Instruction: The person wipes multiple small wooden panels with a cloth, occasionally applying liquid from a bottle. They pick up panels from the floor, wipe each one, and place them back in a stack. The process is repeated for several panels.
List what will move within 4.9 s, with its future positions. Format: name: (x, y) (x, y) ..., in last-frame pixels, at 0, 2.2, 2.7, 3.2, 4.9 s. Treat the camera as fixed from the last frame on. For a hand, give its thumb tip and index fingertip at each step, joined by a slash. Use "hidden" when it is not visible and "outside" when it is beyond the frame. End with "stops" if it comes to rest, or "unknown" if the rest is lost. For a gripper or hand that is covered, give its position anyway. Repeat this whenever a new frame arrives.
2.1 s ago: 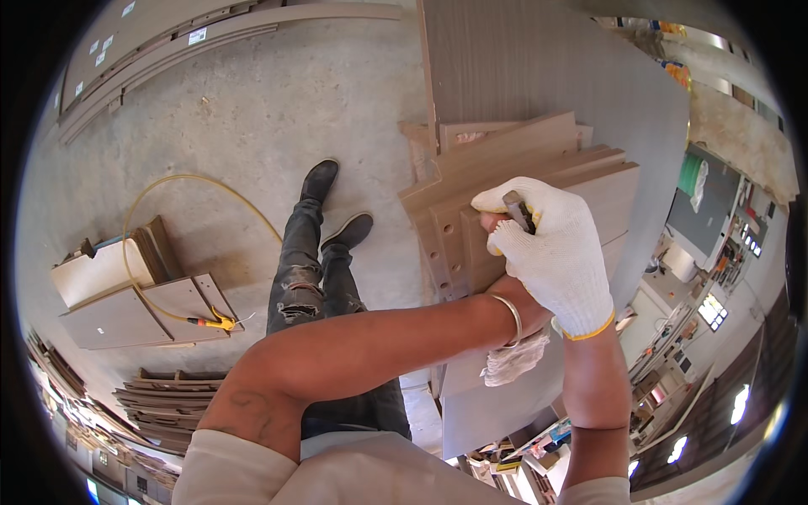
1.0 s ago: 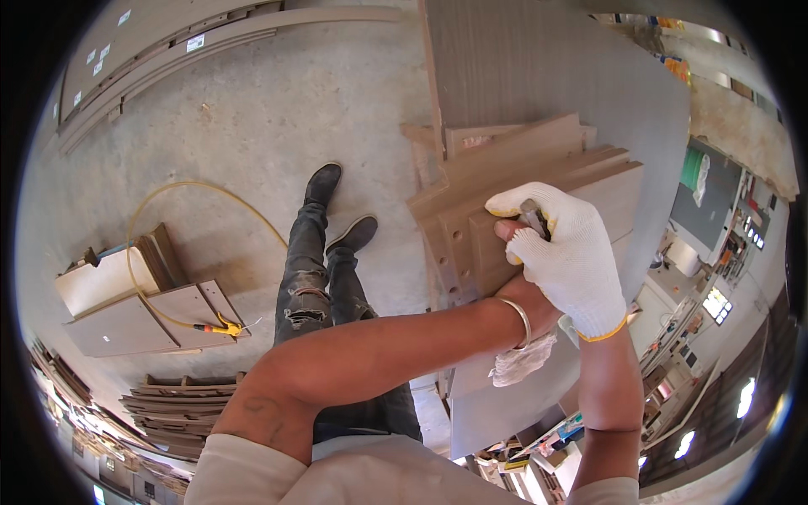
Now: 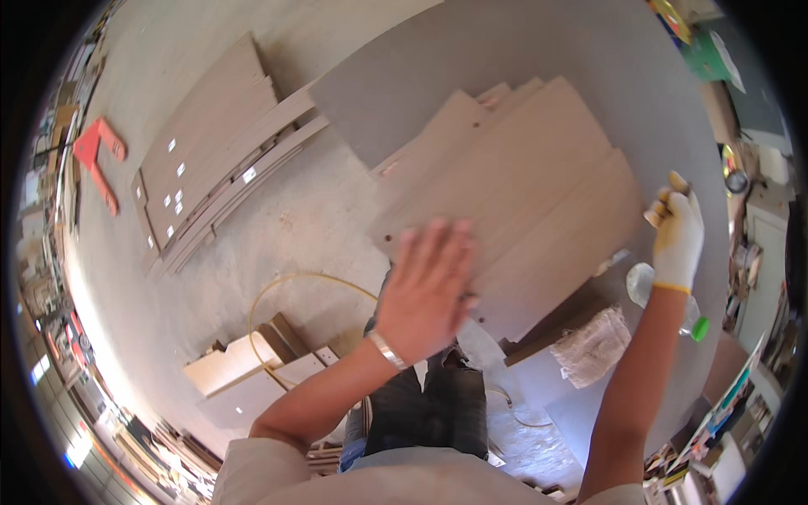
small metal scraper blade: (669, 196) (644, 179) (644, 179) (644, 179) hidden
pinkish wiping cloth: (591, 347) (405, 174) (540, 76) (504, 70) hidden
narrow drilled wooden panel: (499, 189) (514, 190) (514, 190) (514, 190) (153, 343)
left hand: (467, 302)/(465, 240) (527, 245)/(534, 211) (532, 275)/(523, 222) (509, 271)/(500, 217) (212, 424)/(217, 378)
right hand: (670, 188)/(668, 172) (462, 205)/(446, 168) (523, 122)/(536, 88) (496, 102)/(510, 73) (558, 246)/(575, 237)

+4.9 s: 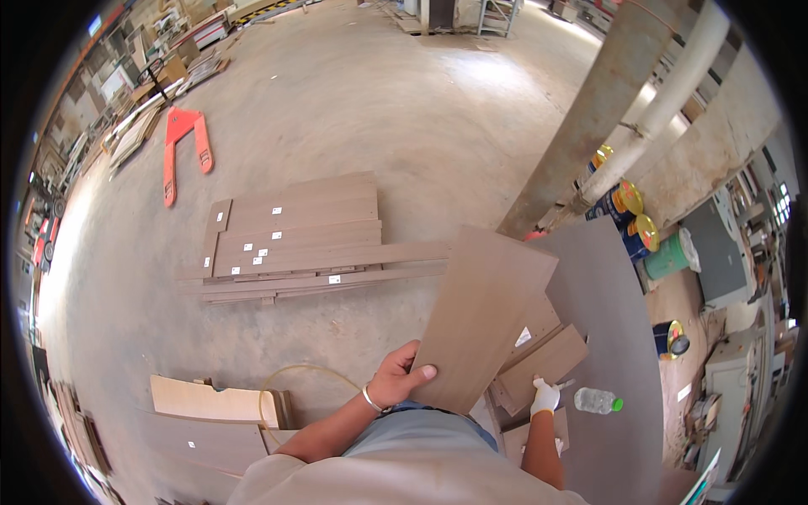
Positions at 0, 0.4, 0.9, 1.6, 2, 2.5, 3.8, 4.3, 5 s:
narrow drilled wooden panel: (480, 318) (430, 281) (329, 211) (242, 248) (228, 259) (222, 254) stops
narrow drilled wooden panel: (543, 366) (543, 348) (451, 200) (331, 192) (300, 258) (279, 248) (246, 209) (242, 212) (241, 213)
left hand: (433, 368)/(440, 353) (394, 326)/(404, 313) (292, 252)/(334, 237) (255, 251)/(246, 256) (244, 274)/(227, 266) (237, 266)/(222, 258) (239, 261)/(227, 256) unknown
right hand: (535, 378)/(545, 376) (542, 365)/(547, 350) (484, 219)/(453, 204) (347, 178)/(333, 189) (307, 250)/(305, 262) (277, 248)/(289, 244) (241, 214)/(250, 199) (237, 219)/(246, 203) (238, 221)/(243, 206)

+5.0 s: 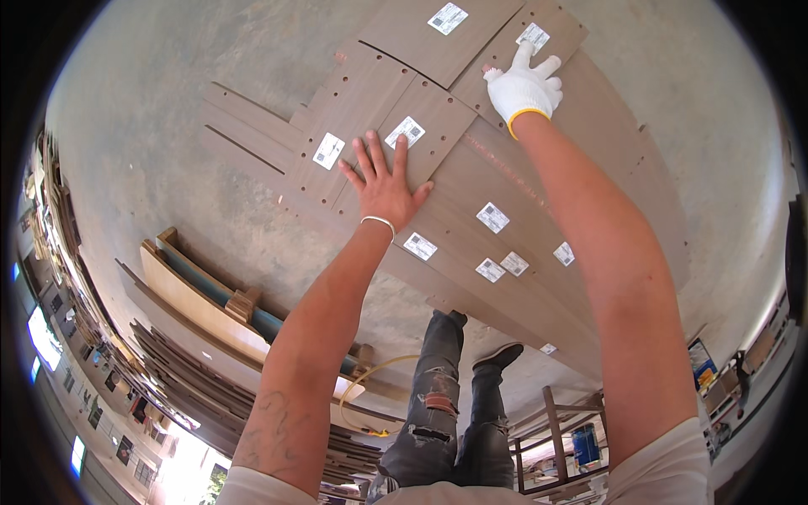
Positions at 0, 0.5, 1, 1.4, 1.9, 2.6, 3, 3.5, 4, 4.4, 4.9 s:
left hand: (428, 183)/(399, 136) (427, 182)/(396, 136) (427, 181)/(395, 134) (422, 182)/(387, 133) (341, 208)/(331, 173) (460, 119)/(462, 73) (477, 130)/(461, 82) (465, 120)/(450, 74) (428, 94)/(415, 57) (378, 192)/(374, 162) (385, 372)/(373, 362)
right hand: (493, 69)/(534, 46) (488, 66)/(532, 48) (495, 72)/(529, 46) (513, 220)/(528, 186) (489, 381)/(494, 366) (453, 411)/(452, 400) (425, 398)/(424, 387) (437, 398)/(437, 386) (428, 401)/(428, 389) (441, 404)/(442, 389) (453, 431)/(456, 417)

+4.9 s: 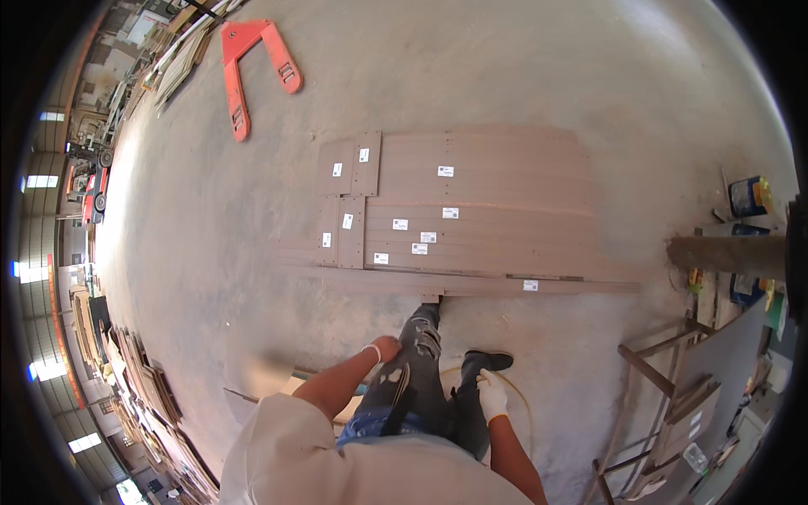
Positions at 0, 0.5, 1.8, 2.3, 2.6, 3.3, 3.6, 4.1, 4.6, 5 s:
pinkish wiping cloth: hidden (648, 486) (648, 486) (651, 488) outside outside outside (640, 493) stops
left hand: (402, 346)/(397, 349) (480, 340)/(475, 336) (664, 395)/(680, 375) (645, 407)/(663, 388) (638, 420)/(654, 405) (628, 471)/(635, 468) (623, 475)/(630, 473) (623, 473)/(632, 472) (629, 469)/(640, 466) (628, 470)/(638, 466)
right hand: (481, 380)/(481, 370) (545, 450)/(542, 444) (614, 487)/(620, 488) (649, 494)/(653, 488) outside/(676, 504) outside outside (634, 498)/(639, 503) (627, 478)/(623, 479) (626, 477)/(622, 479)

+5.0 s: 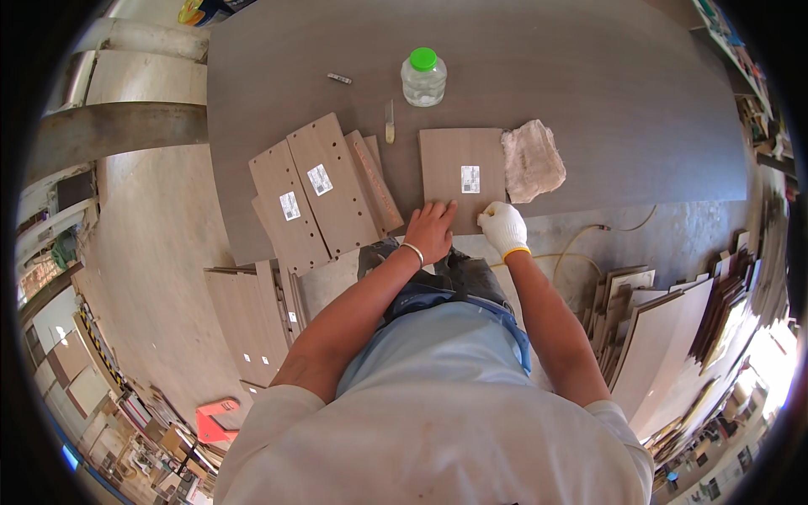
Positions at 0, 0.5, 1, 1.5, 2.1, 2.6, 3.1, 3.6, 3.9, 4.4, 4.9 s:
pinkish wiping cloth: (533, 160) (533, 160) (532, 154) (521, 178) (494, 198) (459, 195) (499, 205) (516, 204) (515, 182) (499, 130) (496, 135)
clear bottle with green cap: (423, 78) (423, 78) (423, 78) (423, 78) (423, 78) (423, 78) (423, 78) (411, 77) (438, 95) (459, 117) (465, 127)
left hand: (447, 233)/(453, 202) (446, 231)/(454, 199) (445, 234)/(454, 199) (431, 241)/(435, 213) (470, 229)/(479, 217) (437, 249)/(453, 220) (437, 211)/(437, 188) (411, 86)/(404, 65) (428, 102)/(427, 77) (407, 101)/(423, 86) (405, 98)/(423, 90)
right hand: (479, 216)/(486, 218) (467, 217)/(470, 216) (525, 172)/(525, 161) (531, 197)/(529, 190) (514, 215)/(486, 191) (498, 182)/(464, 171) (543, 209)/(513, 188) (539, 210)/(516, 186) (526, 180)/(507, 166) (502, 122)/(476, 115) (494, 126)/(467, 122)

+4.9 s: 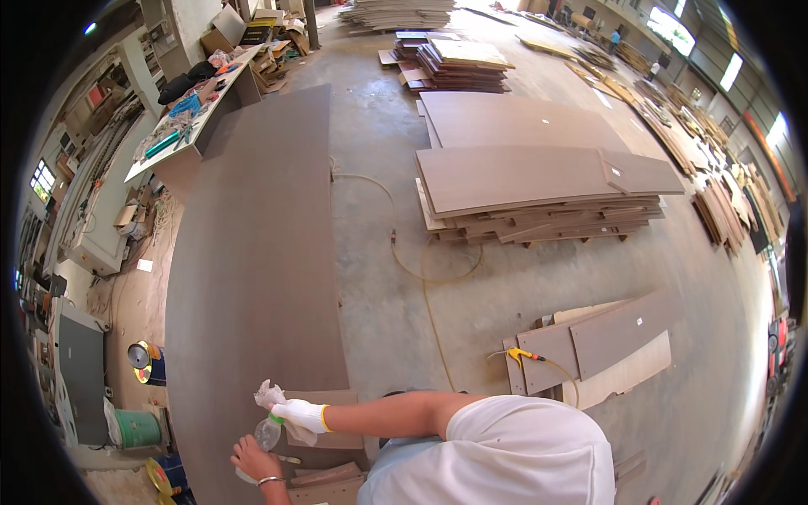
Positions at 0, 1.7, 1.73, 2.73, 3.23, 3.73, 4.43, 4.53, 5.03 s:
pinkish wiping cloth: (278, 404) (298, 422) (300, 419) outside outside (286, 491) (336, 481) (310, 490) (362, 483)
clear bottle with green cap: (268, 432) (236, 466) stops
left hand: (263, 453)/(256, 444) (256, 450)/(244, 463) (263, 453)/(251, 467) (349, 478)/(345, 494) (347, 475)/(343, 491) (347, 480)/(343, 499) (363, 492)/outside (354, 500)/outside (325, 499)/(302, 495)
right hand: (269, 408)/(275, 419) (277, 398)/(277, 404) (279, 396)/(279, 402) outside outside (313, 487)/(297, 499) (362, 477)/(347, 485) (338, 486)/(322, 493) (394, 496)/(372, 498)

